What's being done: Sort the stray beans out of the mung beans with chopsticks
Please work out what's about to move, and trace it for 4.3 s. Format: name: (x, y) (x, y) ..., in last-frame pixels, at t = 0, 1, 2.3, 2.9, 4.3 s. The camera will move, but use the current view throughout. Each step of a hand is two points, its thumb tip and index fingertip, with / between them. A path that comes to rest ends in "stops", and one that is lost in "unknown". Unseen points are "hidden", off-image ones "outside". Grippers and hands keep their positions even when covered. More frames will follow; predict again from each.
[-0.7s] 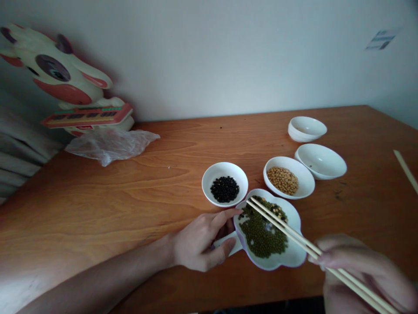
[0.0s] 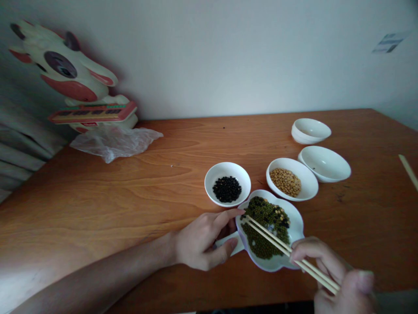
pair of wooden chopsticks: (299, 259) (312, 256) (298, 259) (299, 260) (307, 264)
right hand: (370, 283)/(293, 263) outside/(312, 265) (362, 287)/(295, 264) (344, 274)/(295, 266) (389, 299)/(304, 270)

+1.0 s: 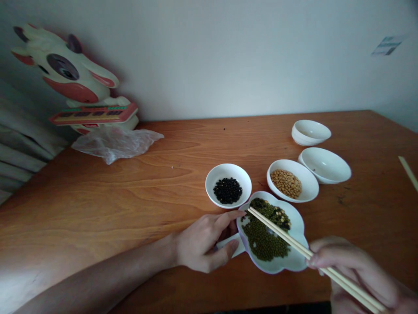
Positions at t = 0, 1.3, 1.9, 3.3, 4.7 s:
pair of wooden chopsticks: (313, 258) (300, 261) (301, 263) (309, 267) (304, 265)
right hand: outside/(314, 267) (364, 290)/(296, 266) (346, 277)/(297, 268) (391, 302)/(306, 273) (367, 292)/(300, 269)

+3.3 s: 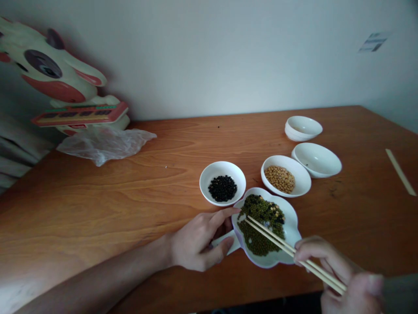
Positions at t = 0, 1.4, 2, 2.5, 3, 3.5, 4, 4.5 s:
pair of wooden chopsticks: (302, 259) (298, 257) (303, 255) (301, 256) (313, 259) (307, 248) (303, 259) (300, 258)
right hand: (378, 288)/(299, 265) (357, 280)/(294, 262) (380, 288)/(299, 259) (355, 274)/(295, 259) outside/(315, 270) outside/(311, 258) (367, 278)/(300, 267) (354, 272)/(298, 266)

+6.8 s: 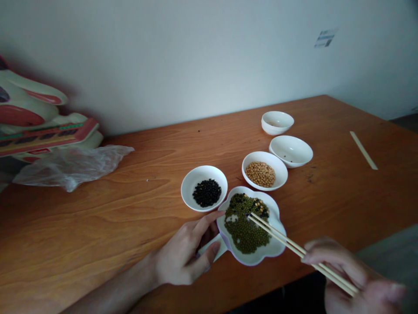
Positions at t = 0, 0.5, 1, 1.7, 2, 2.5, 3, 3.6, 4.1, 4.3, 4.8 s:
pair of wooden chopsticks: (308, 257) (284, 244) (306, 255) (305, 252) (309, 254) (295, 250) (327, 260) (331, 269) (324, 267) (330, 270) (331, 272)
right hand: (399, 296)/(308, 267) (340, 251)/(254, 237) (377, 276)/(299, 258) (352, 259)/(296, 255) (384, 279)/(302, 257) (367, 257)/(257, 238) (411, 285)/(318, 265) (374, 273)/(304, 261) (364, 269)/(298, 262) (371, 273)/(300, 260) (370, 274)/(303, 263)

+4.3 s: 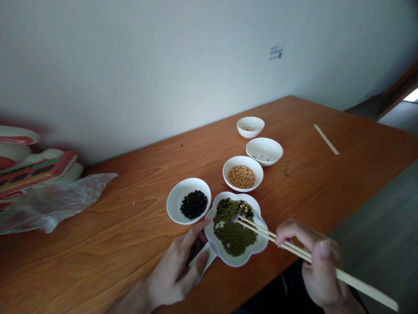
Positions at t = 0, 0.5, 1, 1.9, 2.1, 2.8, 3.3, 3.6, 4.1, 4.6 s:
pair of wooden chopsticks: (300, 252) (302, 254) (301, 253) (300, 253) (300, 252) (297, 251) (291, 246) (251, 241) (276, 243) (270, 243)
left hand: (206, 253)/(212, 223) (206, 253)/(212, 224) (206, 254)/(212, 224) (207, 254)/(212, 223) (207, 255)/(212, 224) (206, 255)/(212, 223) (207, 258)/(212, 223) stops
right hand: (325, 246)/(279, 250) (325, 247)/(283, 252) (323, 245)/(281, 251) (327, 245)/(285, 252) (323, 242)/(282, 250) (319, 243)/(279, 248) (351, 259)/(283, 249) (288, 235)/(231, 239) (327, 248)/(278, 248) (301, 239)/(261, 245)

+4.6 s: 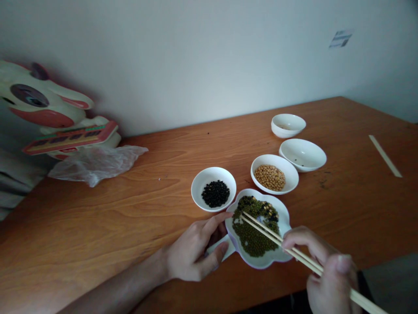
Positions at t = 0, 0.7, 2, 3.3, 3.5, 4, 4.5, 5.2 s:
pair of wooden chopsticks: (300, 256) (303, 258) (294, 252) (309, 235) (315, 247) (333, 252) (339, 268) (317, 266)
right hand: (352, 267)/(286, 254) (352, 268)/(290, 259) (380, 267)/(265, 239) (337, 230)/(288, 230) (366, 251)/(304, 243) (369, 253)/(322, 249) (379, 268)/(328, 261) (369, 273)/(297, 260)

